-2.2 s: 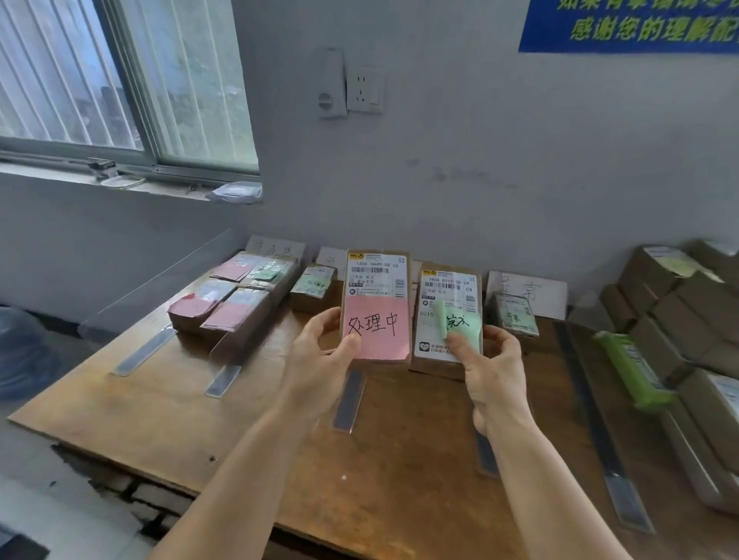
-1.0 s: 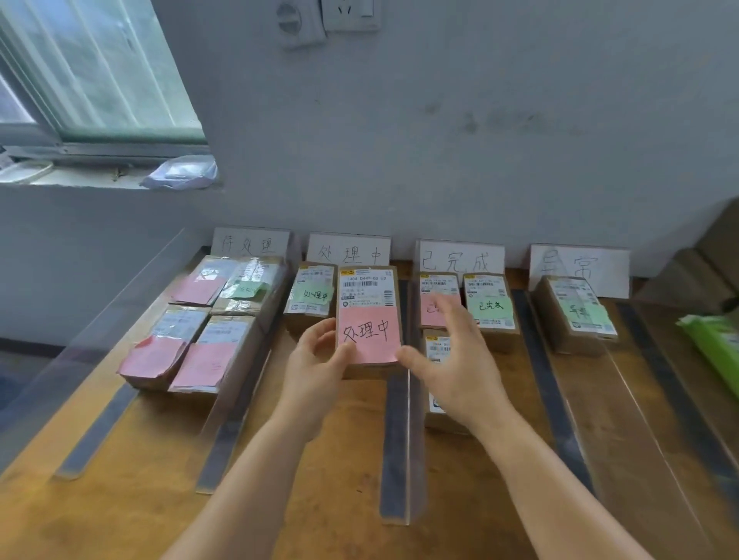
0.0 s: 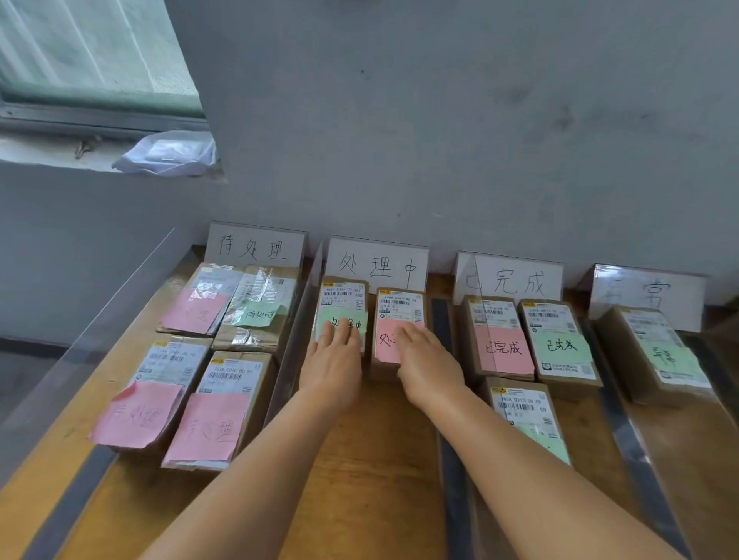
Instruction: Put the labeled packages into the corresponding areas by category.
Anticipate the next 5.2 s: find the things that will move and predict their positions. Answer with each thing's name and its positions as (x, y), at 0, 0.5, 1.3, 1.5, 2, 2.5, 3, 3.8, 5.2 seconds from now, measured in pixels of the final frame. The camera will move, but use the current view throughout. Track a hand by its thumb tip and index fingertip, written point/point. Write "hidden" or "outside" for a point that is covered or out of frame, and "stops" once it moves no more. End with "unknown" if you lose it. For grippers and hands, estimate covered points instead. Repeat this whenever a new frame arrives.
left hand: (343, 363)/(351, 313) (362, 361)/(359, 313) (539, 515)/(520, 412) outside/(620, 498) outside outside outside outside outside
right hand: (402, 368)/(394, 323) (397, 364)/(405, 309) (564, 517)/(596, 413) outside/(738, 507) outside outside outside outside outside

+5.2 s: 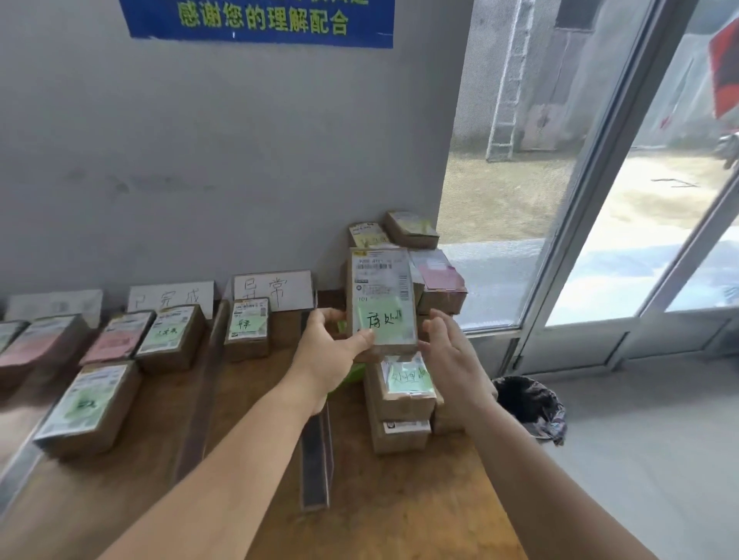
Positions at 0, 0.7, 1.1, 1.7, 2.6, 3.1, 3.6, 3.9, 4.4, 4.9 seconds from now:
box with green 待处理 note: (382, 300) (340, 324) (340, 329) (305, 344) outside outside outside outside outside outside
box with green 处理中 note: (403, 384) (399, 368) (401, 360) (373, 329) (90, 374) outside outside outside outside outside
left hand: (372, 327)/(347, 311) (335, 353)/(309, 333) (336, 357)/(309, 337) (303, 373)/(271, 350) outside outside outside outside outside outside
right hand: (431, 320)/(426, 307) (370, 392)/(427, 361) (384, 387)/(435, 357) (350, 380)/(401, 328) (9, 458)/(91, 382) outside outside outside outside outside

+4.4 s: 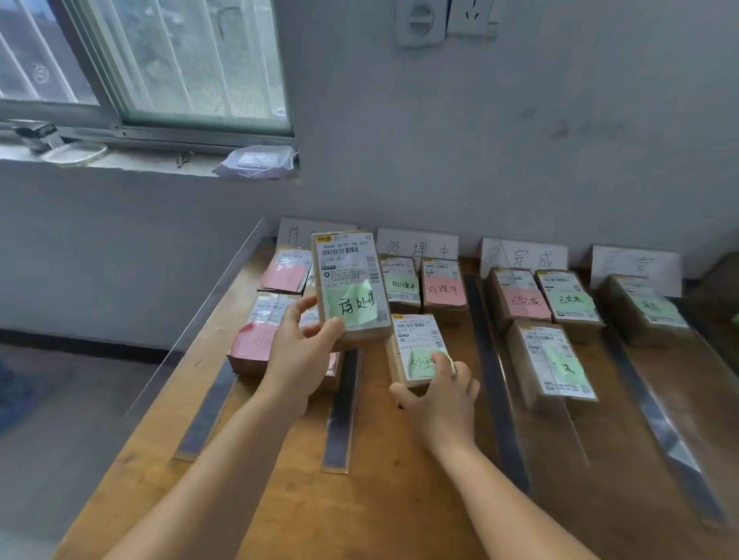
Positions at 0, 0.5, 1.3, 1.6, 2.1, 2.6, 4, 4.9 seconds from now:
box with green 待处理 note: (350, 288) (328, 305) (249, 413) (249, 407) (243, 399) (226, 415) stops
box with green 处理中 note: (418, 350) (399, 349) stops
left hand: (341, 317)/(324, 293) (306, 336)/(294, 310) (202, 449)/(213, 426) (208, 439)/(214, 429) (247, 428)/(238, 372) (439, 444)/(428, 376) outside outside
right hand: (395, 380)/(437, 349) (380, 357)/(409, 337) (225, 478)/(241, 431) (225, 471)/(242, 421) (253, 456)/(271, 378) (454, 466)/(485, 383) outside outside

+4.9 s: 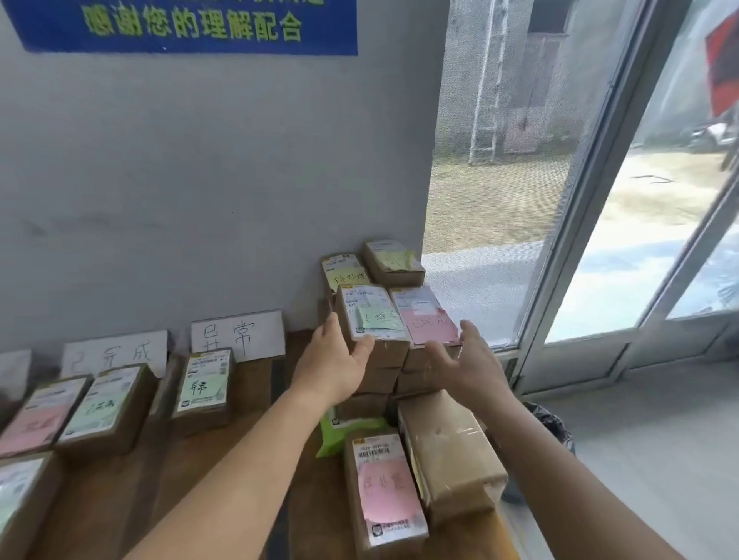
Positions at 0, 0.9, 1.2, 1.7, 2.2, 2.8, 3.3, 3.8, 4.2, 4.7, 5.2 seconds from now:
box with green 处理中 note: (372, 323) (367, 304) (328, 304) (161, 371) outside outside outside outside outside outside outside
box with pink 已完成 note: (425, 324) (431, 305) (400, 299) (242, 360) outside outside (57, 495) (59, 508) (66, 497) stops
left hand: (370, 332)/(334, 306) (365, 313)/(339, 295) (327, 333)/(308, 309) (115, 441)/(77, 399) outside outside outside outside outside outside outside
right hand: (429, 342)/(450, 333) (437, 325)/(447, 312) (408, 329)/(422, 308) (261, 399)/(284, 363) outside/(10, 509) outside/(27, 468) (62, 511)/(102, 474) (50, 510)/(86, 487) outside outside outside

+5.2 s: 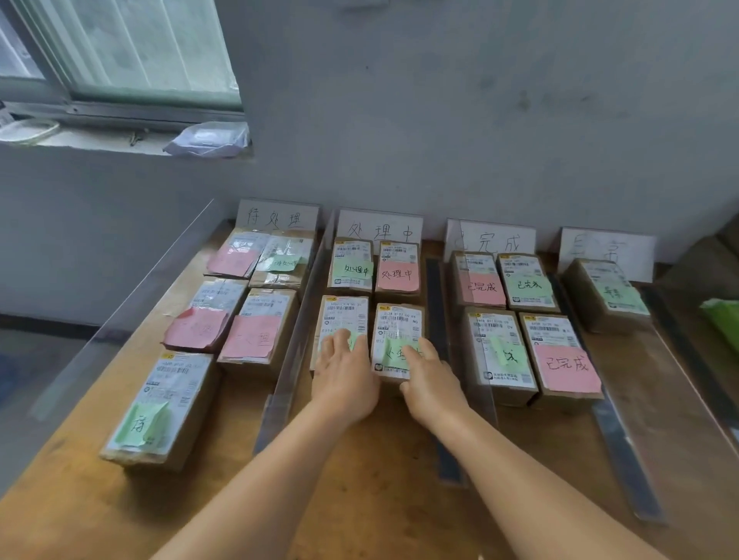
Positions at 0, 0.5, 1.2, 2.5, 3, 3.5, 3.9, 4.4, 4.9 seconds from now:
box with green 处理中 note: (397, 339) (395, 335) (383, 330) stops
left hand: (372, 366)/(365, 334) (345, 368)/(361, 330) (500, 385)/(499, 315) outside outside outside outside outside outside
right hand: (409, 383)/(403, 343) (406, 372)/(402, 325) (516, 398)/(561, 327) outside outside outside outside outside outside

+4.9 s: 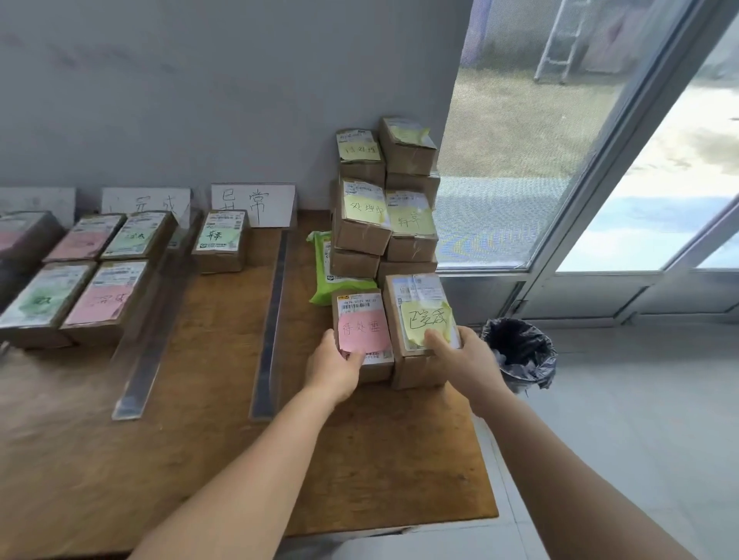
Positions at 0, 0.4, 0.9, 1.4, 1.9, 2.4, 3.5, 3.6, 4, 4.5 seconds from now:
box with pink 待处理 note: (363, 331) (364, 297) (296, 254) (18, 272) outside outside outside outside outside outside
larger box with yellow 已完成 note: (421, 326) (436, 297) (389, 247) (134, 254) outside outside outside outside outside outside
left hand: (360, 346)/(347, 334) (369, 319)/(328, 290) (296, 293)/(252, 255) outside outside outside outside outside outside outside
right hand: (426, 332)/(435, 335) (444, 322)/(453, 309) (419, 273)/(415, 262) (136, 293)/(176, 269) outside outside/(56, 393) outside outside outside outside

